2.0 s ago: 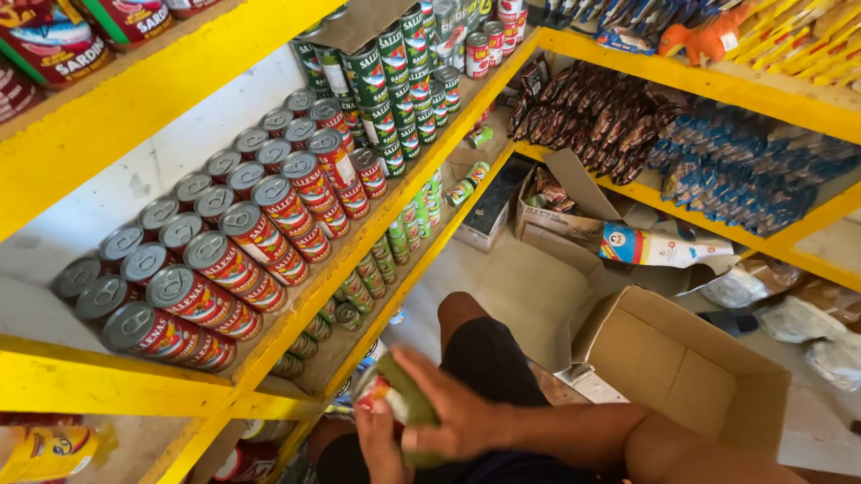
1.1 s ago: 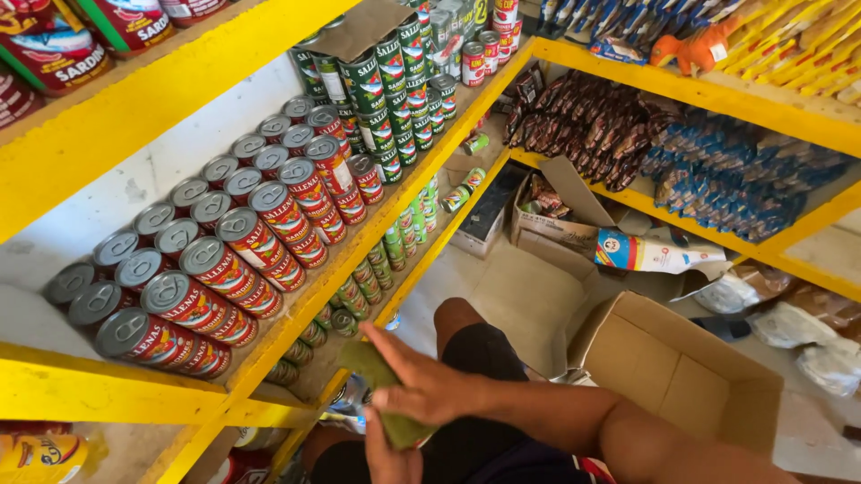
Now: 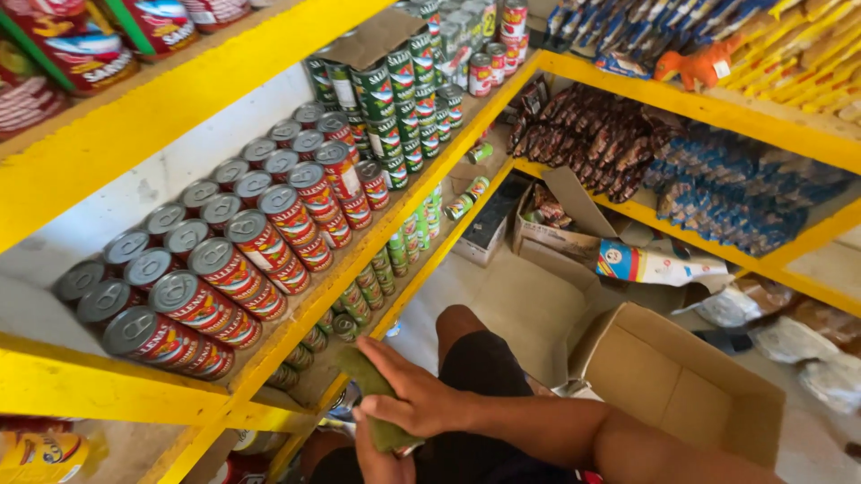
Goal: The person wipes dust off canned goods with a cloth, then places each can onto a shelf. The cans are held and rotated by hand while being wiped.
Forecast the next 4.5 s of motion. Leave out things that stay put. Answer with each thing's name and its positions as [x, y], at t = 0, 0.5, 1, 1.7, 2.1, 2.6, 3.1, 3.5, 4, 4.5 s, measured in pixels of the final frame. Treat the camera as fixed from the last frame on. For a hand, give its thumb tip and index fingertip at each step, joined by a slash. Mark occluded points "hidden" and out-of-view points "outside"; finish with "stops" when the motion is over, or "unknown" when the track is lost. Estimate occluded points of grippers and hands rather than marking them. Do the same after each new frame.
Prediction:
red sardine can: [383, 430] [384, 424] [363, 410] [406, 436] [361, 412] [354, 413] [352, 413] [379, 428] [393, 441] [383, 429]
olive green cloth: [377, 399] [376, 390] [383, 409] [390, 397] [388, 419] [387, 423] [386, 427] [377, 396] stops
left hand: [349, 413]/[370, 380] [343, 413]/[359, 380] [344, 414]/[368, 383] [367, 411]/[368, 381] [335, 416]/[359, 381] [331, 423]/[344, 387] [328, 422]/[335, 393] [354, 420]/[357, 400] [357, 419]/[364, 392] [350, 419]/[361, 385]
right hand: [371, 408]/[367, 345] [374, 401]/[368, 341] [379, 413]/[373, 349] [388, 397]/[377, 343] [388, 434]/[386, 365] [387, 453]/[384, 375] [386, 462]/[380, 378] [377, 414]/[372, 348] [376, 407]/[368, 345] [377, 405]/[371, 347]

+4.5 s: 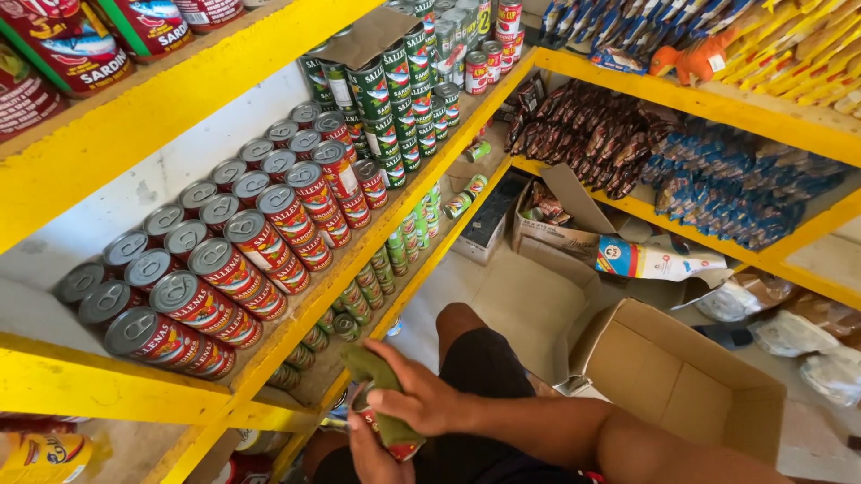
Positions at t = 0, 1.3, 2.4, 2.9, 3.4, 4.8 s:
red sardine can: [383, 428] [385, 428] [360, 405] [351, 416] [355, 410] [365, 401]
olive green cloth: [382, 393] [385, 397] [383, 404] [385, 424] [388, 426] [391, 403]
left hand: [350, 418]/[361, 385] [373, 423]/[373, 399] [349, 421]/[339, 394] [328, 420]/[359, 386] [342, 414]/[348, 380] [358, 417]/[364, 387]
right hand: [376, 403]/[370, 345] [380, 412]/[376, 345] [379, 419]/[377, 351] [387, 455]/[382, 378] [391, 439]/[388, 369] [383, 407]/[367, 359]

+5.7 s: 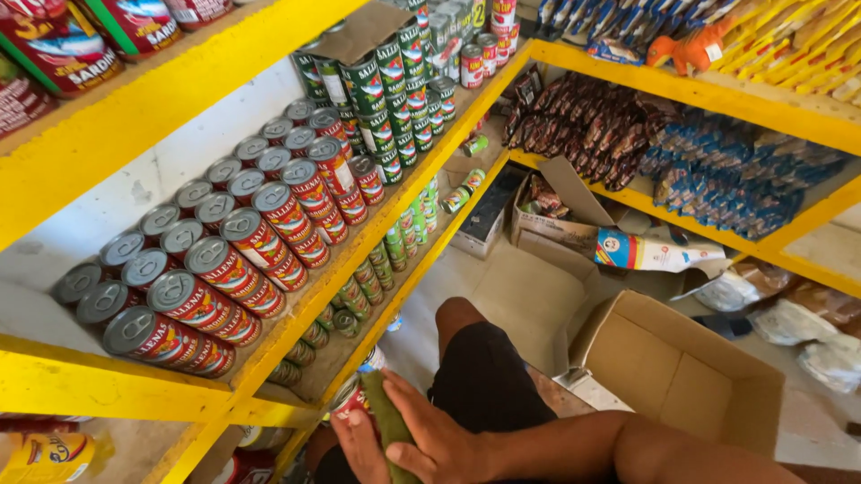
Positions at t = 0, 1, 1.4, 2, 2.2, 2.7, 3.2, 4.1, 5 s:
red sardine can: [350, 403] [369, 402] [408, 431] [408, 426] [364, 413] [371, 409] [375, 406] [370, 406] [371, 397]
olive green cloth: [389, 423] [387, 391] [387, 377] [389, 371] [393, 419] [391, 405] [391, 395] [390, 409] [391, 397]
left hand: [355, 410]/[352, 379] [365, 408]/[370, 380] [374, 410]/[379, 382] [372, 412]/[388, 383] [344, 411]/[371, 380] [348, 409]/[373, 379] [362, 410]/[374, 380] [376, 420]/[353, 403] [355, 405]/[368, 377]
right hand: [397, 442]/[392, 377] [390, 402]/[381, 347] [384, 389]/[374, 337] [390, 380]/[381, 327] [400, 444]/[395, 374] [394, 420]/[390, 358] [392, 408]/[385, 349] [394, 438]/[386, 357] [396, 407]/[392, 353]

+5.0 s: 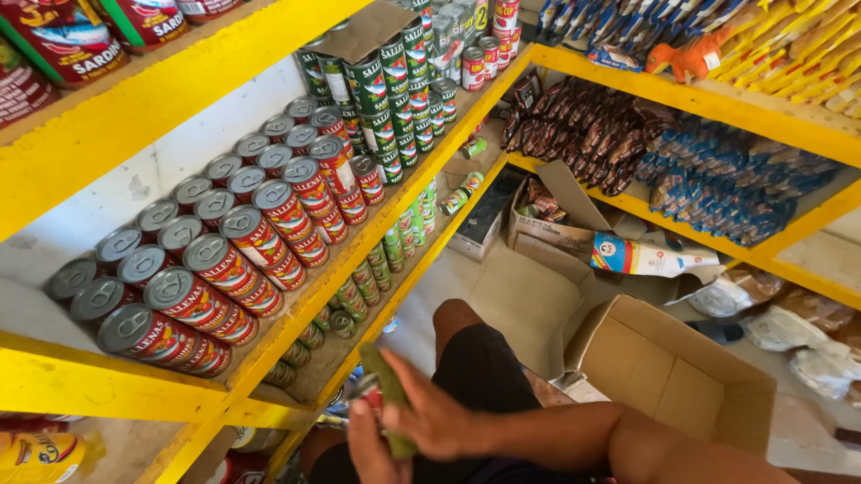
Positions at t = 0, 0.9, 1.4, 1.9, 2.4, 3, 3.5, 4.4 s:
red sardine can: [369, 397] [374, 411] [406, 422] [425, 429] [401, 408] [402, 422] [402, 416] [399, 402]
olive green cloth: [389, 397] [390, 395] [404, 378] [426, 390] [427, 386] [429, 402] [424, 387] [424, 374]
left hand: [353, 405]/[365, 376] [348, 405]/[377, 377] [372, 402]/[407, 387] [401, 398]/[417, 401] [387, 403]/[395, 382] [388, 402]/[406, 392] [381, 395]/[396, 384] [398, 404]/[392, 386]
right hand: [395, 407]/[389, 352] [391, 413]/[383, 345] [405, 367]/[385, 343] [414, 396]/[392, 375] [427, 395]/[395, 350] [422, 429]/[395, 370] [411, 397]/[394, 359] [409, 382]/[391, 349]

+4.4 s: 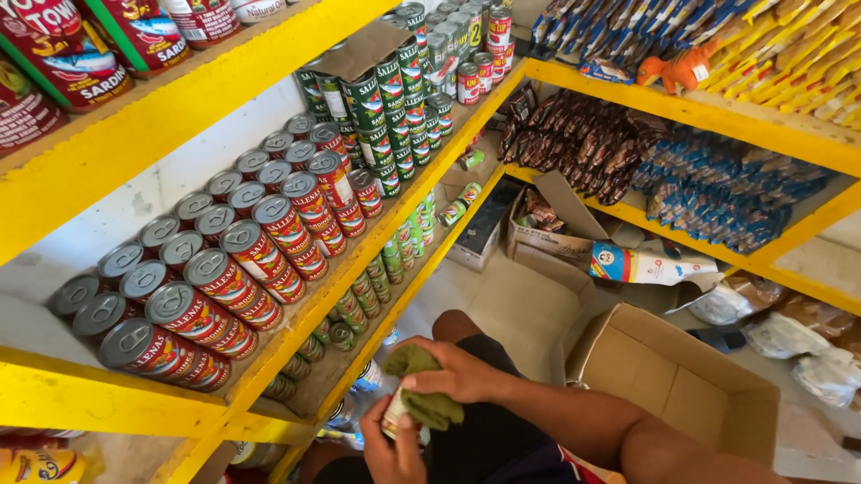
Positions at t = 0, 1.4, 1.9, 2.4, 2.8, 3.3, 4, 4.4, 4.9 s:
red sardine can: [400, 411] [375, 395] [358, 407] [358, 404] [368, 406] [377, 410] [354, 407] [404, 435] [413, 438]
olive green cloth: [424, 382] [403, 416] [390, 427] [386, 418] [387, 397] [392, 393] [390, 424] [389, 390] [394, 389]
left hand: [399, 413]/[393, 395] [360, 408]/[373, 380] [370, 412]/[359, 390] [359, 410]/[369, 388] [380, 413]/[379, 390] [381, 413]/[378, 385] [371, 415]/[354, 390] [370, 411]/[386, 384] [368, 414]/[391, 389]
right hand: [409, 389]/[391, 357] [398, 427]/[397, 354] [385, 441]/[383, 366] [385, 442]/[383, 361] [382, 414]/[380, 342] [388, 399]/[383, 345] [389, 443]/[387, 369] [383, 403]/[386, 343] [384, 398]/[379, 339]

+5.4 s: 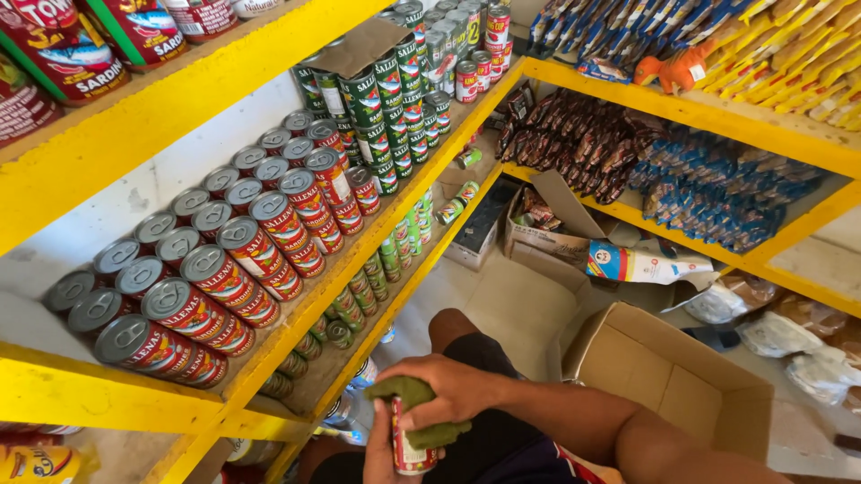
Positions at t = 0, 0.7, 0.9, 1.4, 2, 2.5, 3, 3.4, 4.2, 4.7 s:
red sardine can: [412, 438] [401, 416] [405, 408] [410, 406] [416, 409] [414, 411] [388, 401] [382, 404] [404, 410] [403, 403]
olive green cloth: [418, 407] [423, 396] [423, 379] [420, 375] [424, 375] [419, 368] [417, 402] [411, 405] [423, 395] [430, 378]
left hand: [375, 402]/[413, 388] [382, 399]/[413, 390] [390, 411]/[393, 394] [383, 405]/[393, 389] [390, 407]/[401, 388] [404, 417]/[397, 374] [380, 409]/[386, 379] [361, 405]/[378, 382] [385, 401]/[420, 402] [401, 424]/[380, 393]
right hand: [406, 431]/[377, 384] [410, 414]/[391, 372] [406, 385]/[393, 362] [406, 382]/[393, 355] [410, 383]/[396, 352] [411, 368]/[405, 319] [411, 428]/[398, 359] [404, 448]/[401, 368] [421, 437]/[398, 366] [424, 388]/[406, 362]

